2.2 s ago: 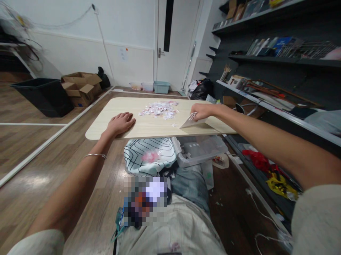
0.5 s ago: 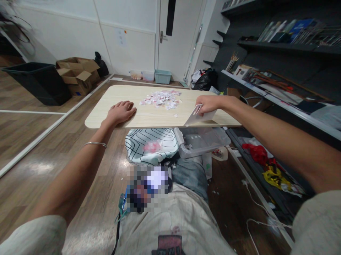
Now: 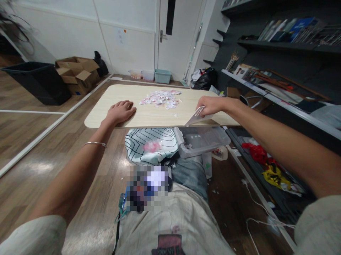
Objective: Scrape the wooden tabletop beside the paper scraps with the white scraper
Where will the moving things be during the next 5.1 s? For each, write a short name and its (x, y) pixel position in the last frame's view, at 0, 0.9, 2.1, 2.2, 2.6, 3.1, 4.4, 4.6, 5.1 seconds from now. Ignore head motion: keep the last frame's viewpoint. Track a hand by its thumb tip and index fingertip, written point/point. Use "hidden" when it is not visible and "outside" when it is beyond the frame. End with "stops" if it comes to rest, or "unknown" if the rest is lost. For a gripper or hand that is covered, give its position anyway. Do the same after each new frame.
white slotted plastic scraper: (196, 117) (196, 116) (202, 112) (199, 112) (190, 110) (192, 108) (196, 114) (199, 116) (194, 111)
right hand: (199, 118)/(202, 117) (198, 118)/(201, 116) (190, 112)/(199, 106) (189, 113)/(198, 107) (188, 113)/(197, 110) (192, 113)/(194, 110) (197, 119)/(197, 116) (200, 120)/(202, 117) (193, 116)/(198, 112)

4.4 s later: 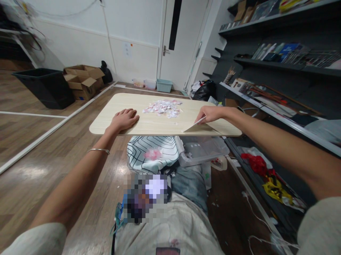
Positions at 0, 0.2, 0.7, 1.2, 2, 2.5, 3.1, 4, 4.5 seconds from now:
right hand: (196, 128)/(197, 126) (200, 130)/(201, 127) (192, 126)/(198, 121) (194, 127)/(198, 123) (187, 121)/(192, 118) (191, 126)/(195, 123) unknown

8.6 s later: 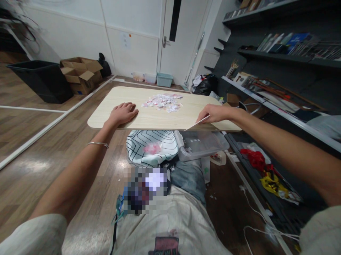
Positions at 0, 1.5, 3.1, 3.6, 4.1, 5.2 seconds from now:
white slotted plastic scraper: (197, 123) (175, 126) (204, 113) (202, 114) (196, 111) (197, 105)
right hand: (198, 127)/(200, 125) (166, 127)/(169, 124) (195, 115)/(198, 110) (196, 116)/(197, 110) (191, 112)/(194, 107) (192, 105)/(195, 100)

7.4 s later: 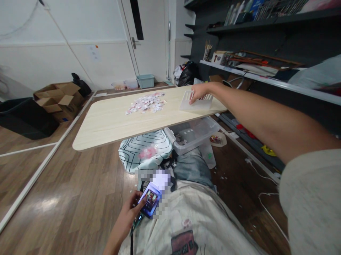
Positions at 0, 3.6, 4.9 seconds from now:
right hand: (186, 106)/(190, 100) (184, 104)/(186, 94) (184, 105)/(186, 95)

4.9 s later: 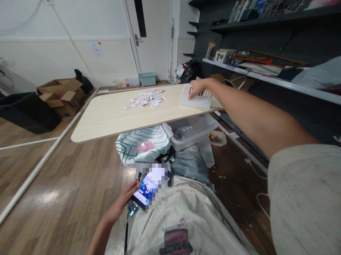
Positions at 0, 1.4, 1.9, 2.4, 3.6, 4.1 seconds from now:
white slotted plastic scraper: (196, 98) (195, 100) (181, 99) stops
left hand: (139, 183)/(141, 190) (135, 193)/(144, 187) (139, 185)/(147, 184) unknown
right hand: (184, 101)/(187, 91) (186, 105)/(188, 99) (173, 104)/(174, 96) (172, 103)/(174, 94) (174, 100)/(176, 94) (175, 99)/(177, 93)

